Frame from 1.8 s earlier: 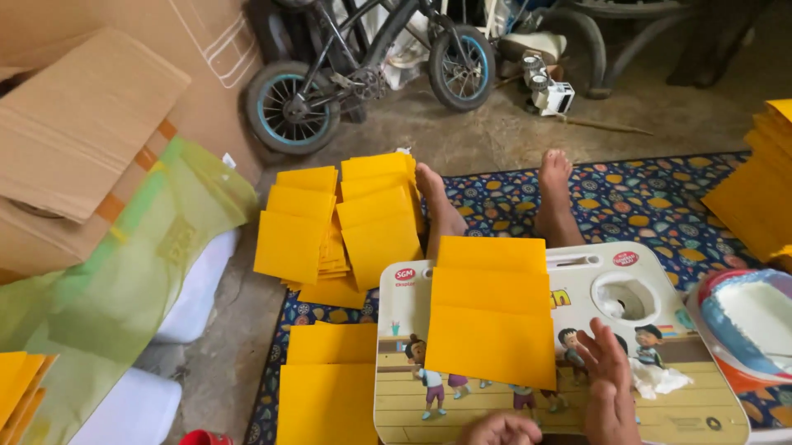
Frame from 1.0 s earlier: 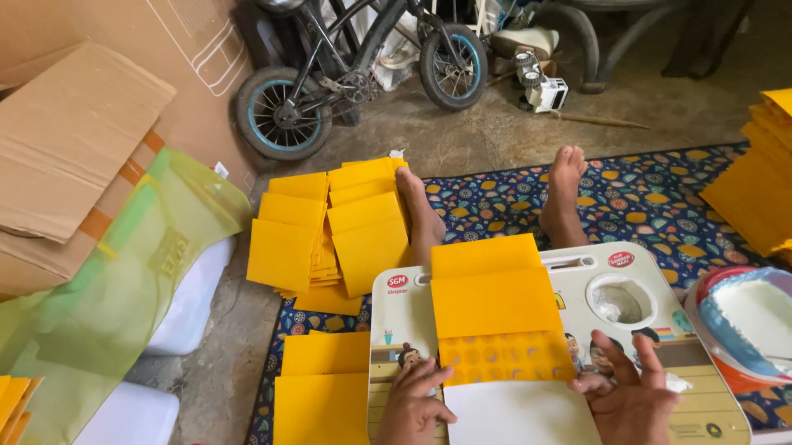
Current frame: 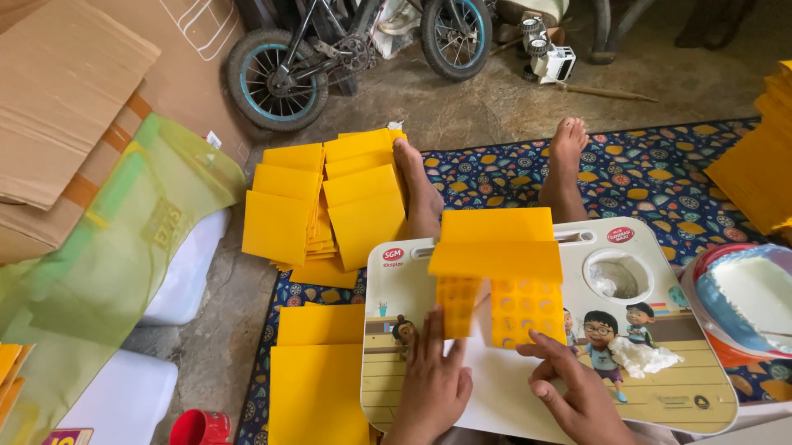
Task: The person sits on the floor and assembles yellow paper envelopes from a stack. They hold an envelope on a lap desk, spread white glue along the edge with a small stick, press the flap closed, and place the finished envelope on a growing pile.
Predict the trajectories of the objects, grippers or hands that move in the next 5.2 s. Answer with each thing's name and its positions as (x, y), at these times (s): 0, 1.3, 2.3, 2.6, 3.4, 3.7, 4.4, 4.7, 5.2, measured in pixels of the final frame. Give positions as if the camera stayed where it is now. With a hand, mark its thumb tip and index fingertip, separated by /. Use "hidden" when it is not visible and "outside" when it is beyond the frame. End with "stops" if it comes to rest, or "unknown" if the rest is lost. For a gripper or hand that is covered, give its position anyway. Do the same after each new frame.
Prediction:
yellow paper envelope with white inside: (499, 309) (480, 328) (484, 316) (476, 321) (464, 338) (466, 330) (462, 325) stops
small glue applicator stick: (776, 334) (776, 334) (776, 334) (776, 334) (776, 334) outside outside stops
left hand: (468, 370)/(459, 332) (490, 390)/(469, 347) (555, 318)/(540, 261) (545, 317)/(515, 256) (532, 323)/(503, 268) (529, 324)/(500, 269) (524, 321)/(496, 269) stops
right hand: (533, 383)/(532, 336) (520, 418)/(513, 372) (517, 399)/(505, 382) (508, 428)/(503, 387) (776, 376)/outside outside outside outside outside

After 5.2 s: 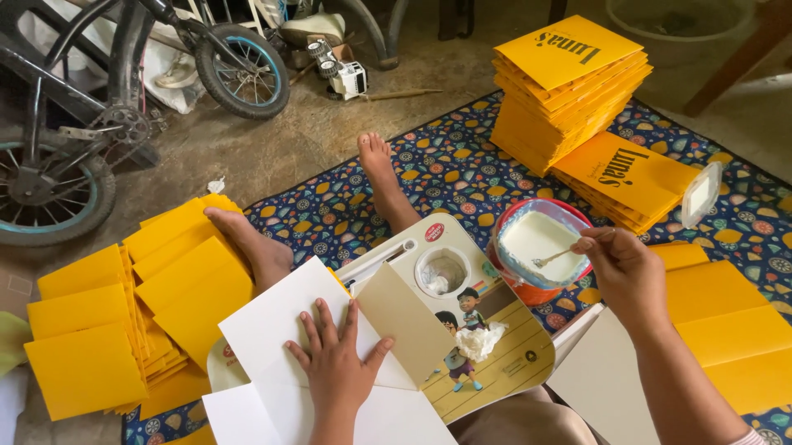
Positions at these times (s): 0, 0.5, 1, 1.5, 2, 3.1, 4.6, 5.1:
yellow paper envelope with white inside: (334, 379) (337, 375) (331, 377) (331, 373) (334, 377) (376, 372) (376, 372) (318, 408)
small glue applicator stick: (559, 255) (574, 261) (548, 253) (564, 241) (549, 253) (725, 345) hidden (637, 358)
grey cardboard sheet: (610, 381) (610, 381) (610, 381) (610, 381) (610, 381) (610, 381) (523, 373) (323, 407)
left hand: (390, 339)/(353, 303) (385, 341)/(361, 308) (379, 343)/(377, 313) (380, 341)/(376, 311) (382, 340)/(378, 310) (595, 422)/(595, 379) (435, 409)/(432, 382) outside/(268, 432)
right hand: (584, 242)/(585, 241) (606, 246)/(593, 245) (566, 252)/(568, 243) (594, 229)/(595, 226) (575, 234)/(575, 233) (766, 334)/(751, 329) unknown

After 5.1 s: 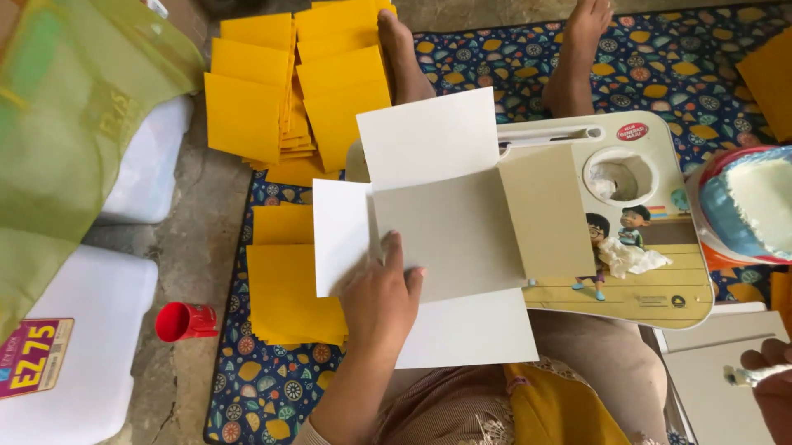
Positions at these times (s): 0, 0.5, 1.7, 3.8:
small glue applicator stick: (762, 373) (711, 343) (659, 291) (693, 337)
left hand: (416, 265)/(389, 232) (492, 295)/(475, 230) (466, 259)/(467, 222) (469, 260)/(465, 220)
right hand: outside/(791, 332) (751, 309)/(738, 320) (669, 248)/(662, 245) (657, 313)/(651, 302)

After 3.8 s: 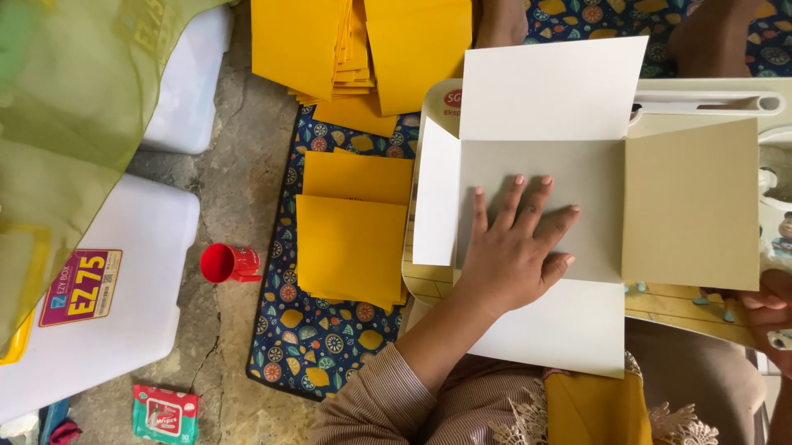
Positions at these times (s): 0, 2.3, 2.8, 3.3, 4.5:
yellow paper envelope with white inside: (541, 210) (664, 192) (664, 192) (664, 192) (595, 204)
small glue applicator stick: (783, 339) outside outside outside hidden
grey cardboard sheet: (541, 210) (670, 191) (670, 191) (670, 191) (597, 202)
right hand: (743, 305)/(739, 293) outside outside outside unknown

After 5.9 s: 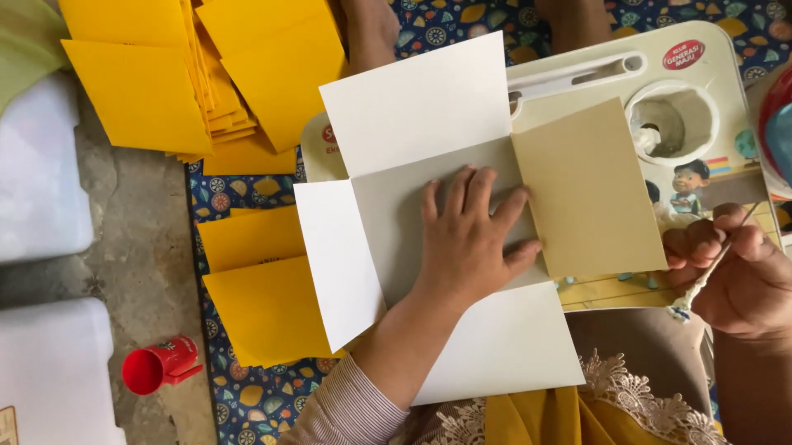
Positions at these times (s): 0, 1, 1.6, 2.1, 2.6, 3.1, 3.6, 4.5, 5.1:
small glue applicator stick: (712, 267) (713, 264) (710, 262) (745, 274) (691, 272) (678, 273) (593, 131) (624, 101) (658, 107)
left hand: (532, 240)/(517, 191) (531, 240)/(517, 194) (526, 241)/(537, 186) (533, 244)/(536, 192) (550, 252)/(543, 194) stops
right hand: (747, 233)/(729, 223) (751, 232)/(733, 221) (742, 232)/(730, 223) outside (718, 282)/(747, 271) (670, 280)/(700, 279) (634, 113)/(652, 113) (655, 84)/(670, 81) (683, 95)/(697, 89)

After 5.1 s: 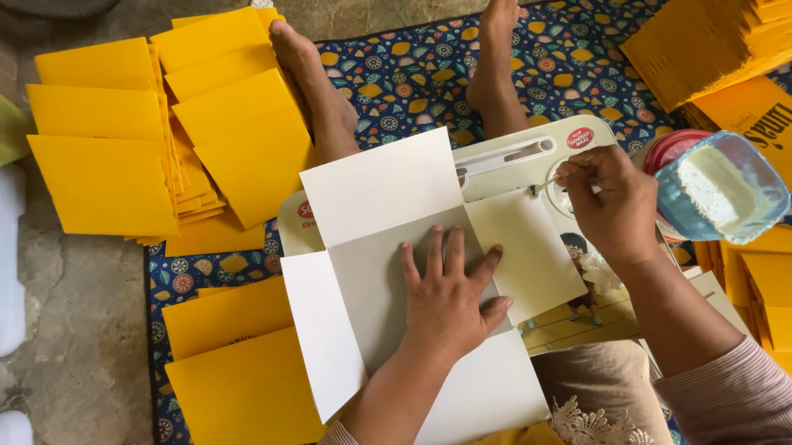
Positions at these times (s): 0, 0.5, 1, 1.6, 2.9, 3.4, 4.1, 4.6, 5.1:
small glue applicator stick: (559, 179) (495, 192) (490, 197) (489, 197) (588, 251) (566, 204) (590, 255) (600, 286) (599, 288)
right hand: (573, 170)/(580, 166) (508, 177)/(509, 172) (508, 184)/(509, 180) (508, 188)/(513, 183) (597, 246)/(602, 237) (580, 199)/(587, 194) (598, 262)/(604, 253) (613, 286)/(622, 280) (615, 286)/(622, 278)

